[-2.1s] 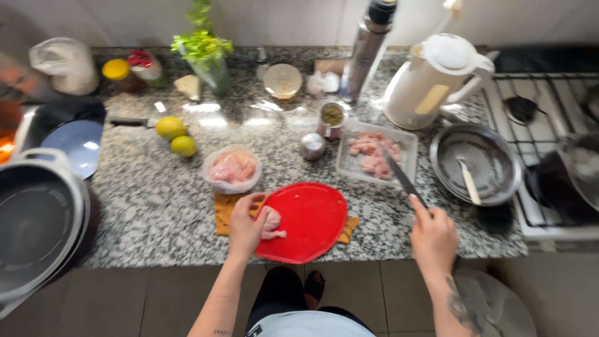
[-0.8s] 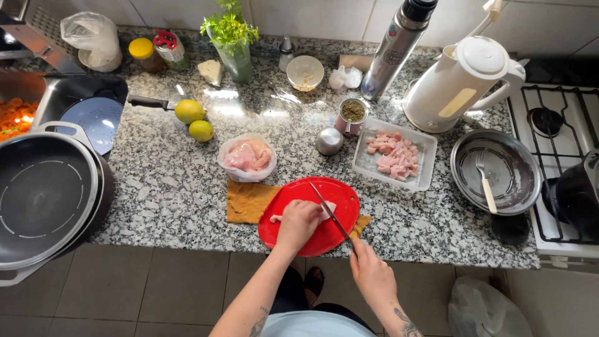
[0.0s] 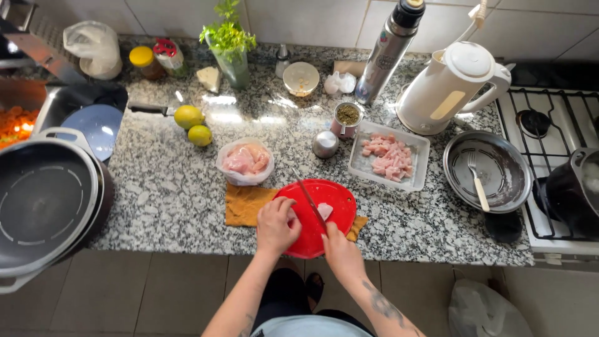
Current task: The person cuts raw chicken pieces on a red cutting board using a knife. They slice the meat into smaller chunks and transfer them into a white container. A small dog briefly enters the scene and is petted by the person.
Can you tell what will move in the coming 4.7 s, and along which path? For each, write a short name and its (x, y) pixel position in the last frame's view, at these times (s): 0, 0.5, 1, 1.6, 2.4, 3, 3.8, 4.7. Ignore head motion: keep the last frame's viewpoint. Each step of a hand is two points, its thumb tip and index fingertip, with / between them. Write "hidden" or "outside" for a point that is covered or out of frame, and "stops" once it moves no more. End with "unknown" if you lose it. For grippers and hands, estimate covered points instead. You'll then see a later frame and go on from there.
black-handled kitchen knife: (314, 206) (331, 214) (328, 202) (321, 211) (339, 214) (324, 220) (328, 204) (341, 208)
raw chicken strip: (286, 214) (270, 220) stops
left hand: (294, 220)/(293, 202) (321, 216)/(323, 211) (321, 221)/(321, 210) (315, 217)/(315, 210) (311, 211)/(320, 210) (313, 215)/(313, 210) (315, 215)/(310, 201) (318, 211)/(309, 189)
right hand: (323, 239)/(328, 232) (347, 255)/(352, 248) (340, 235)/(342, 228) (333, 251)/(338, 242) (348, 251)/(356, 243) (334, 260)/(340, 251) (334, 238)/(341, 232) (349, 239)/(354, 236)

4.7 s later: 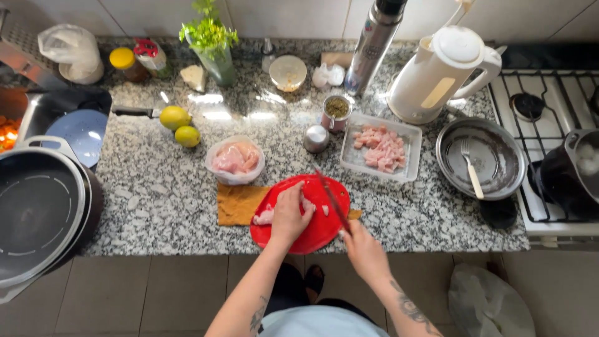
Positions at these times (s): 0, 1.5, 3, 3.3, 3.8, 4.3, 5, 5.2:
black-handled kitchen knife: (334, 202) (390, 198) (310, 205) (309, 201) (303, 207) (304, 208) (320, 212) (321, 212)
raw chicken strip: (264, 216) (281, 210) (304, 204) (304, 207) (303, 206) (282, 210) hidden hidden
left hand: (311, 206)/(301, 184) (279, 219)/(277, 217) (306, 214)/(306, 206) (305, 212)/(305, 205) (300, 215)/(299, 208) (286, 211)/(284, 201) (309, 212)/(307, 211) (311, 212)/(309, 207)
right hand: (343, 233)/(348, 230) (396, 246)/(401, 220) (323, 241)/(328, 234) (320, 236)/(324, 230) (315, 242)/(322, 235) (318, 241)/(324, 235) (334, 251)/(341, 248) (336, 250)/(342, 242)

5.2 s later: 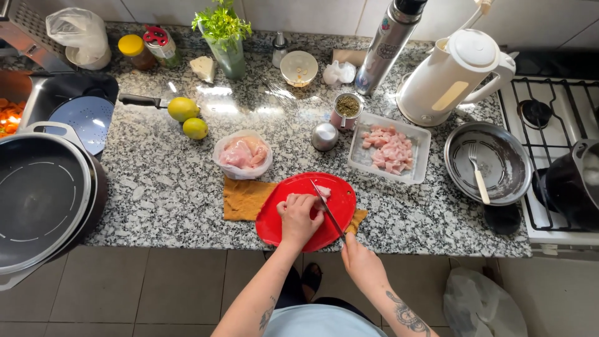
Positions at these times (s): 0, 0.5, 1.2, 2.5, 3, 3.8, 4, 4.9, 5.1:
black-handled kitchen knife: (328, 210) (320, 198) (316, 197) (328, 192) (341, 200) (360, 223) (346, 214) (414, 198) (416, 214)
raw chicken strip: hidden hidden hidden (288, 211) hidden hidden hidden (297, 201) (300, 205)
small bunch of diced chicken: (323, 192) (323, 192) (323, 192) (323, 192) (318, 202) (313, 202) (319, 202) hidden hidden
left hand: (319, 210)/(318, 204) (312, 204)/(310, 199) (312, 207)/(311, 204) (325, 200)/(324, 200) (307, 196)/(317, 191) (296, 194)/(302, 181) (309, 208)/(309, 186) (301, 198)/(293, 187) (303, 210)/(303, 205)
right hand: (343, 249)/(349, 241) (334, 236)/(340, 230) (326, 230)/(331, 226) (337, 228)/(344, 226) (357, 228)/(356, 218) (384, 253)/(381, 234) (364, 246)/(361, 221) (432, 242)/(424, 219) (424, 258)/(428, 239)

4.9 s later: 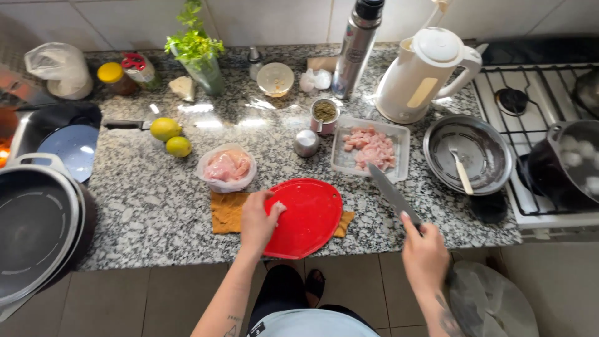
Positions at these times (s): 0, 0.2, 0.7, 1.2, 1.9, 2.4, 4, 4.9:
black-handled kitchen knife: (393, 195) (396, 210) (315, 217) (315, 201) (304, 209) (304, 221) hidden (359, 191)
raw chicken strip: (278, 208) (282, 212) (302, 214) (299, 211) (295, 212) (306, 218) hidden hidden
left hand: (281, 204)/(273, 195) (285, 217)/(285, 212) (305, 216)/(305, 214) (303, 216)/(303, 211) (296, 214)/(296, 209) (303, 224)/(302, 217) (230, 165)/(229, 162) (209, 157)/(202, 161)
right hand: (414, 237)/(404, 215) (407, 253)/(410, 233) (332, 258)/(339, 258) (330, 236)/(335, 229) (322, 245)/(326, 236) (329, 245)/(325, 227) unknown

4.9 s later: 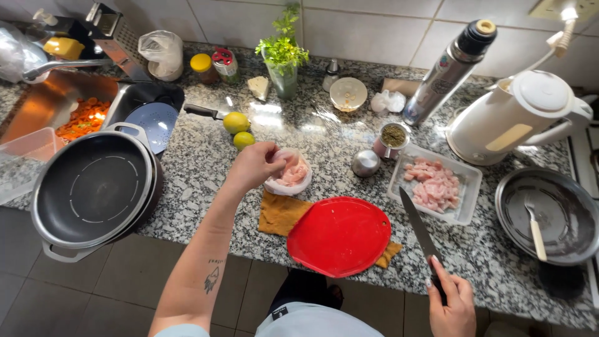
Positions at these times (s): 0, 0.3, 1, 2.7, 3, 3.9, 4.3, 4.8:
black-handled kitchen knife: (418, 227) (416, 242) (358, 244) (377, 240) (359, 231) (355, 211) (388, 231) (369, 235)
raw chicken fillet: (284, 166) (354, 210) (361, 232) (356, 231) (356, 231) (329, 223) (320, 216) (320, 216)
left hand: (282, 162)/(275, 164) (352, 199)/(344, 206) (349, 236)/(349, 230) unknown
right hand: (429, 283)/(434, 258) (428, 302)/(431, 274) (369, 287)/(377, 275) (385, 287)/(391, 276) (369, 281)/(375, 272) (359, 251)/(369, 244) (388, 274)/(394, 268) (371, 274)/(379, 268)

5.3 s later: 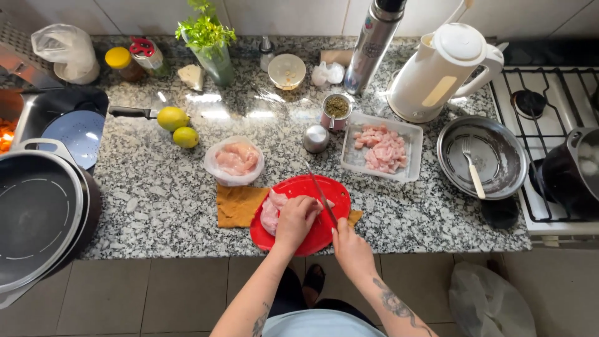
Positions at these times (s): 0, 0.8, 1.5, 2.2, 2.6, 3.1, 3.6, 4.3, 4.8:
black-handled kitchen knife: (323, 198) (317, 196) (307, 188) (312, 206) (312, 202) (317, 195) (308, 206) (301, 200) (325, 195)
left hand: (317, 211)/(316, 201) (312, 214)/(313, 205) (312, 212)/(314, 204) (306, 214)/(309, 209) (308, 213)/(309, 206) (310, 213)/(309, 208) (304, 213)/(305, 212) (300, 216)/(301, 213) (314, 215)/(313, 206)
right hand: (333, 232)/(340, 221) (329, 234)/(336, 222) (321, 223)/(329, 214) (325, 243)/(333, 237) (323, 241)/(330, 231) (327, 230)/(333, 219) (321, 244)/(328, 239) (315, 239)/(321, 225) (334, 235)/(341, 226)

